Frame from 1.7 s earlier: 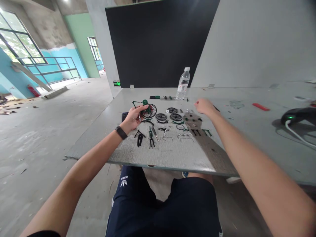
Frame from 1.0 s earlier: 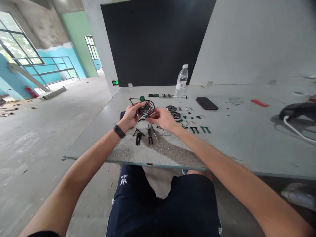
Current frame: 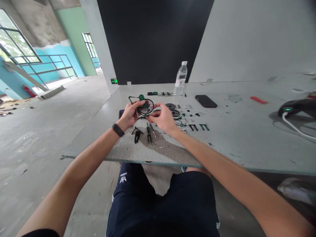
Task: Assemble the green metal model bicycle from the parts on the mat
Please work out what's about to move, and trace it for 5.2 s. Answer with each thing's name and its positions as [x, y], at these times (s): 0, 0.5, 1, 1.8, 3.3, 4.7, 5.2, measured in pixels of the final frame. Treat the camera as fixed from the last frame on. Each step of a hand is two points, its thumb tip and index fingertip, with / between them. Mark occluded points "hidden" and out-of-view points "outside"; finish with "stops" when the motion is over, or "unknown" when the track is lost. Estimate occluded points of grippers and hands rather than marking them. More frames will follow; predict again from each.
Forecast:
right hand: [146, 117]/[153, 109] [146, 116]/[155, 109] [148, 117]/[155, 109] [148, 115]/[157, 110] [146, 117]/[154, 110] [147, 117]/[152, 116] [147, 116]/[158, 113]

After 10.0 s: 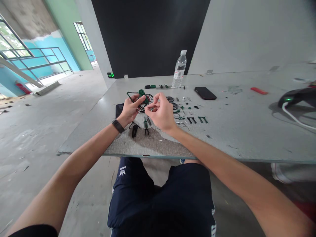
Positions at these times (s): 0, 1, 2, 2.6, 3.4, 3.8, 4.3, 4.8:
left hand: [147, 95]/[143, 97] [143, 92]/[140, 95] [144, 92]/[144, 93] [145, 93]/[145, 92] [146, 93]/[146, 92] [146, 93]/[145, 92] [143, 91]/[143, 91] [142, 90]/[141, 90]

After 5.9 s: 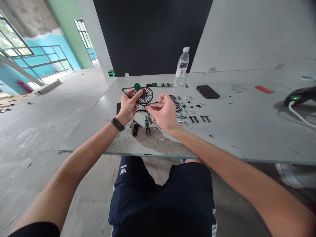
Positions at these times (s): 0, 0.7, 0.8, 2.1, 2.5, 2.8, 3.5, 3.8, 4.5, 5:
left hand: [143, 89]/[140, 91] [146, 91]/[142, 91] [148, 93]/[144, 93] [145, 90]/[142, 95] [143, 92]/[139, 93] [147, 93]/[139, 95] [145, 92]/[139, 92] [147, 93]/[140, 93] [146, 94]/[140, 94] [145, 96]/[143, 97]
right hand: [146, 106]/[160, 104] [146, 107]/[159, 104] [146, 108]/[157, 104] [148, 105]/[155, 103] [146, 106]/[148, 102] [138, 111]/[138, 110] [145, 104]/[145, 105] [146, 104]/[147, 106] [145, 103]/[151, 107] [145, 103]/[151, 107]

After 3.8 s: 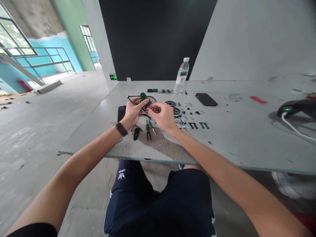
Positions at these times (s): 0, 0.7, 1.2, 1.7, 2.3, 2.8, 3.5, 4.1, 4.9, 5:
small silver axle pin: [160, 144] [160, 144] [160, 144] [160, 144] [160, 144] [161, 145] [149, 91] [155, 96] [155, 101] [154, 102]
left hand: [149, 99]/[143, 98] [148, 99]/[142, 99] [147, 101]/[145, 102] [147, 101]/[146, 102] [148, 101]/[147, 102] stops
right hand: [148, 109]/[148, 111] [147, 108]/[152, 112] [147, 108]/[152, 112] [155, 100]/[158, 105] [182, 121]/[185, 122] [161, 145]/[164, 147] [149, 88]/[150, 92] [154, 98]/[153, 98] [157, 101]/[155, 103] [156, 101]/[154, 104]

